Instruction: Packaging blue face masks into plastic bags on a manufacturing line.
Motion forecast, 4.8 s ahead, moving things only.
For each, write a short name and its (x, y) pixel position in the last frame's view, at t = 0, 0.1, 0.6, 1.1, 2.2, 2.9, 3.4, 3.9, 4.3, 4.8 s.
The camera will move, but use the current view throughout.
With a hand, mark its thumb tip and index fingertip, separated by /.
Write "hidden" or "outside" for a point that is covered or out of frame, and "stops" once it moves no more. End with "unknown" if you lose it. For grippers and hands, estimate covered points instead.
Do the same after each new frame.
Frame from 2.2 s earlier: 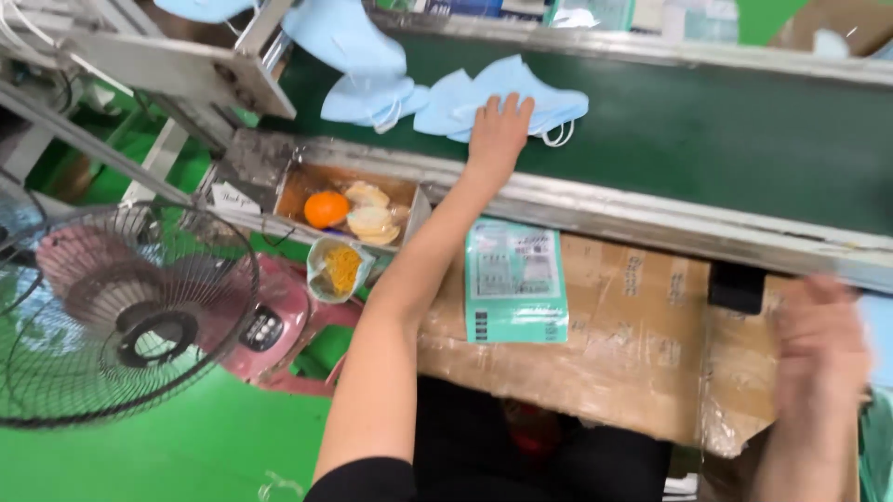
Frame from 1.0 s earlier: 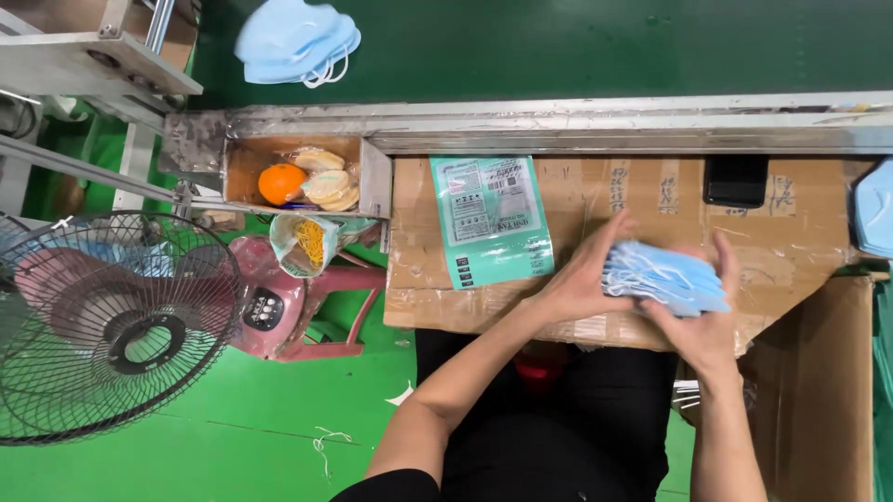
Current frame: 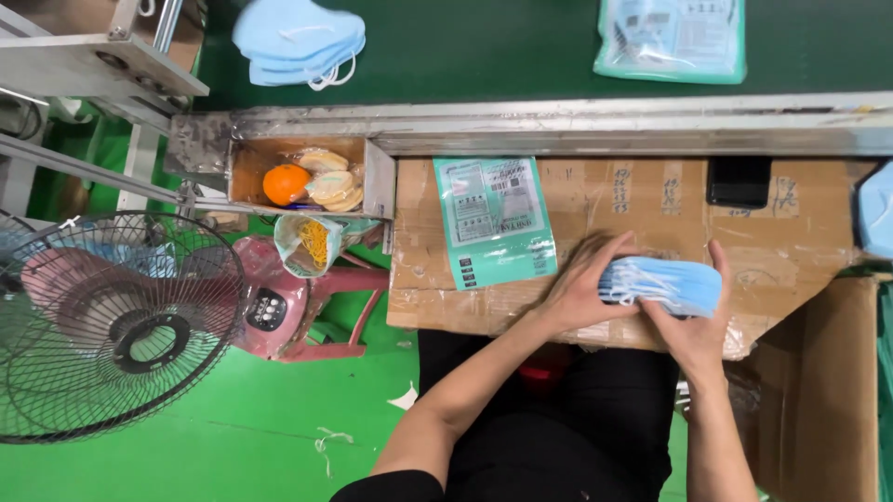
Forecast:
stack of blue face masks: (661, 284) (661, 279) (656, 271) (536, 271) (568, 272) (573, 222) (574, 304) (577, 321) (572, 313) outside
teal plastic mask bag: (495, 222) (495, 222) (494, 220) (493, 200) (537, 215) (574, 222) (582, 286) (580, 308) (576, 298) outside
stack of blue face masks: (301, 45) (301, 45) (301, 45) (301, 45) (301, 45) (301, 45) (301, 45) (301, 45) (301, 45) (455, 13)
left hand: (637, 310)/(631, 231) (635, 307)/(629, 232) (545, 272)/(546, 252) (507, 252)/(513, 233) (543, 268)/(539, 252) (600, 332)/(608, 313) (535, 271)/(542, 253) (549, 286)/(546, 285) (555, 279)/(549, 273) (452, 54)/(455, 5)
right hand: (641, 296)/(713, 242) (637, 297)/(701, 243) (678, 288)/(688, 265) (564, 260)/(562, 243) (587, 251)/(621, 228) (605, 272)/(613, 243) (642, 270)/(655, 253) (614, 280)/(617, 273) (592, 284)/(595, 267) (756, 210)/(765, 177)

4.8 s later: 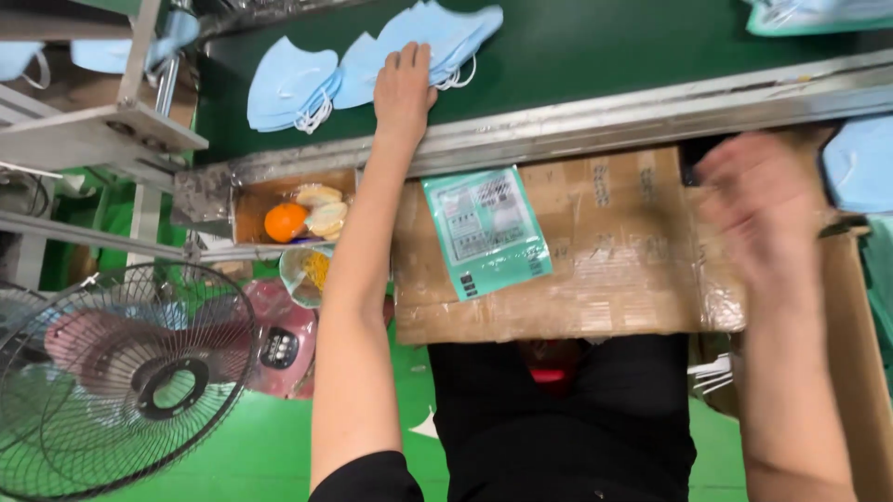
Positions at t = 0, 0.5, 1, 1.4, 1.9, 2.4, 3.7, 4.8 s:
stack of blue face masks: (423, 49) (688, 279) (649, 258) (637, 267) (639, 263) (664, 242) (571, 247) (601, 313)
teal plastic mask bag: (487, 231) (487, 231) (487, 231) (487, 231) (487, 231) (487, 237) (513, 217) (605, 297)
left hand: (426, 85)/(422, 42) (618, 269)/(633, 231) (637, 302)/(613, 219) (636, 296)/(602, 209) (635, 285)/(591, 217) (504, 286)/(509, 269) (542, 269)/(536, 261) (542, 286)/(538, 279)
right hand: (729, 183)/(732, 151) (653, 268)/(674, 222) (631, 286)/(691, 208) (625, 286)/(667, 218) (619, 284)/(671, 221) (680, 252)/(690, 231) (598, 267)/(601, 250) (662, 261)/(663, 254)

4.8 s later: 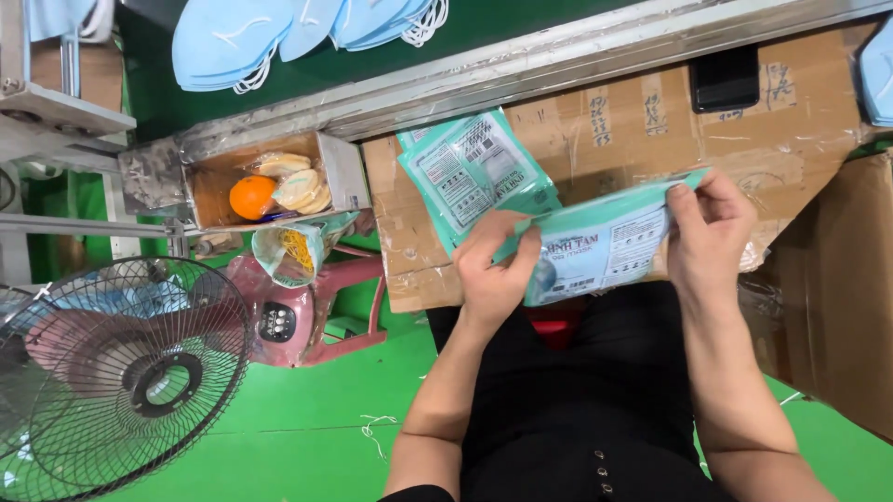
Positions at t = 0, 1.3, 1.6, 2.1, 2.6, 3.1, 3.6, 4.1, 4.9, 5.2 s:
stack of blue face masks: (600, 254) (586, 251) (670, 180) hidden hidden hidden hidden hidden hidden hidden
teal plastic mask bag: (607, 241) (592, 228) (670, 143) hidden hidden hidden hidden hidden hidden hidden
stack of blue face masks: (226, 42) (226, 42) (226, 42) (226, 42) (295, 10) outside outside (670, 144) (643, 158) (643, 154)
teal plastic mask bag: (477, 177) (477, 177) (477, 177) (485, 162) (470, 155) (469, 162) stops
pile of teal plastic bags: (474, 177) (474, 177) (474, 177) (483, 165) (472, 157) (459, 161) stops
left hand: (533, 227)/(529, 220) (574, 226)/(573, 221) (499, 196)/(501, 172) (455, 204)/(421, 181) (445, 181)/(414, 159) (307, 34)/outside outside (604, 159)/(608, 120) (634, 202)/(600, 109) (632, 181)/(603, 113)
right hand: (670, 190)/(672, 181) (594, 223)/(599, 207) (728, 179)/(728, 148) (579, 181)/(585, 147) (527, 198)/(541, 149) (572, 174)/(567, 154) (576, 173)/(566, 169) (650, 158)/(741, 81) (627, 180)/(708, 85) (642, 176)/(662, 121)

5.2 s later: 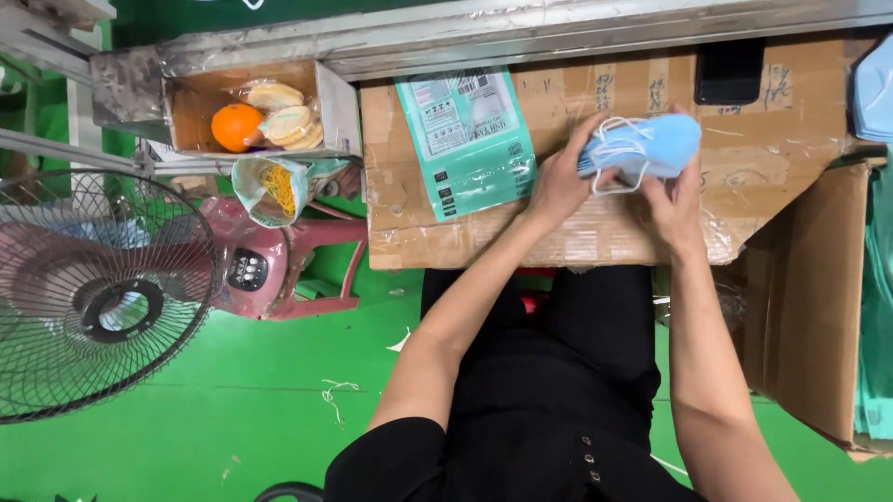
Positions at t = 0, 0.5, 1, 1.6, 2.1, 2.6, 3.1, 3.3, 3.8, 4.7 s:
stack of blue face masks: (639, 149) (586, 143) (503, 160) (560, 153) (602, 110) (598, 151) (577, 189) (584, 188) (558, 198) hidden
teal plastic mask bag: (467, 142) (463, 135) (424, 105) (531, 80) (575, 86) (591, 125) (586, 163) (590, 160) (570, 172) hidden
left hand: (623, 179)/(605, 108) (477, 155)/(479, 143) (473, 143)/(476, 131) (498, 151)/(484, 116) (569, 160)/(566, 147) (594, 150)/(603, 110) (523, 135)/(529, 126) (541, 152)/(545, 139) (551, 164)/(546, 155) outside
right hand: (635, 170)/(661, 119) (624, 133)/(620, 122) (530, 145)/(531, 144) (580, 153)/(598, 148) (608, 175)/(601, 166) (612, 185)/(628, 163) (661, 150)/(667, 149) (663, 150)/(671, 145) (595, 192)/(599, 187) (717, 117)/(720, 106)

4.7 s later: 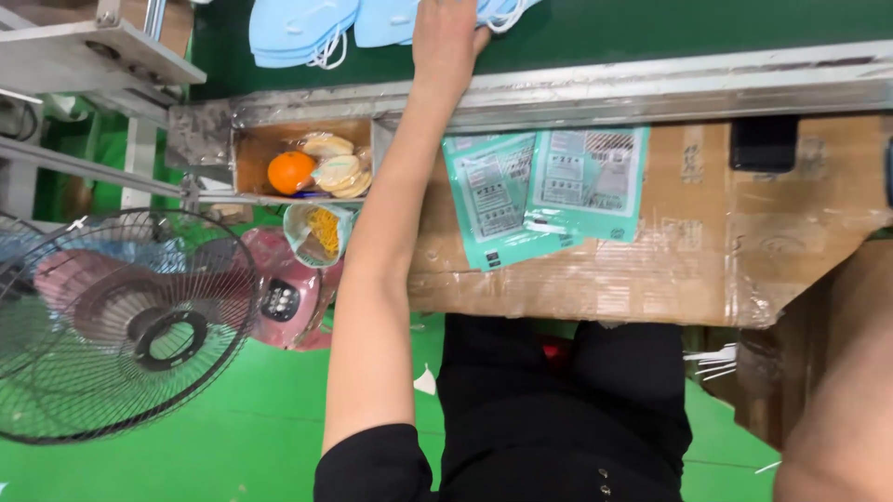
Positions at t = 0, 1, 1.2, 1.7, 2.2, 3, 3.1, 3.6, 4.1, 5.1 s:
stack of blue face masks: (440, 18) (704, 223) (707, 227) (756, 211) (644, 220) (709, 231) (695, 223) (717, 153) (756, 251) (821, 294)
teal plastic mask bag: (587, 181) (587, 181) (587, 181) (607, 155) (598, 144) (682, 164) (656, 162) (684, 162) (686, 243) (657, 255)
left hand: (491, 25)/outside (668, 283)/(660, 178) (667, 276)/(660, 173) (589, 219)/(598, 204) (600, 204)/(612, 184) (626, 222)/(605, 175) (650, 243)/(638, 214) (671, 260)/(673, 238) (651, 258)/(662, 237) (597, 226)/(600, 224)
right hand: (788, 174)/(791, 162) (661, 254)/(767, 189) (656, 261)/(754, 194) (766, 242)/(789, 223) (661, 218)/(664, 202) (713, 231)/(730, 215) (692, 218)/(743, 198) (695, 233)/(696, 221) (681, 251)/(698, 229) (669, 251)/(691, 244)

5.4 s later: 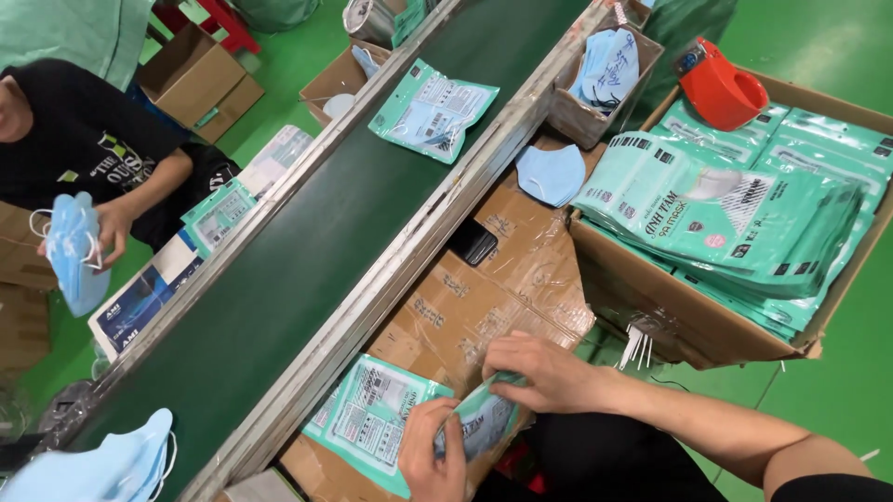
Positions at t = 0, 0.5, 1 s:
stack of blue face masks: (477, 425) (501, 421) (508, 364)
teal plastic mask bag: (476, 418) (500, 413) (506, 353)
left hand: (453, 411)/(452, 410) (485, 402)/(481, 397) (440, 341)/(445, 339)
right hand: (492, 398)/(494, 384) (499, 404)/(501, 389) (535, 333)/(514, 300)

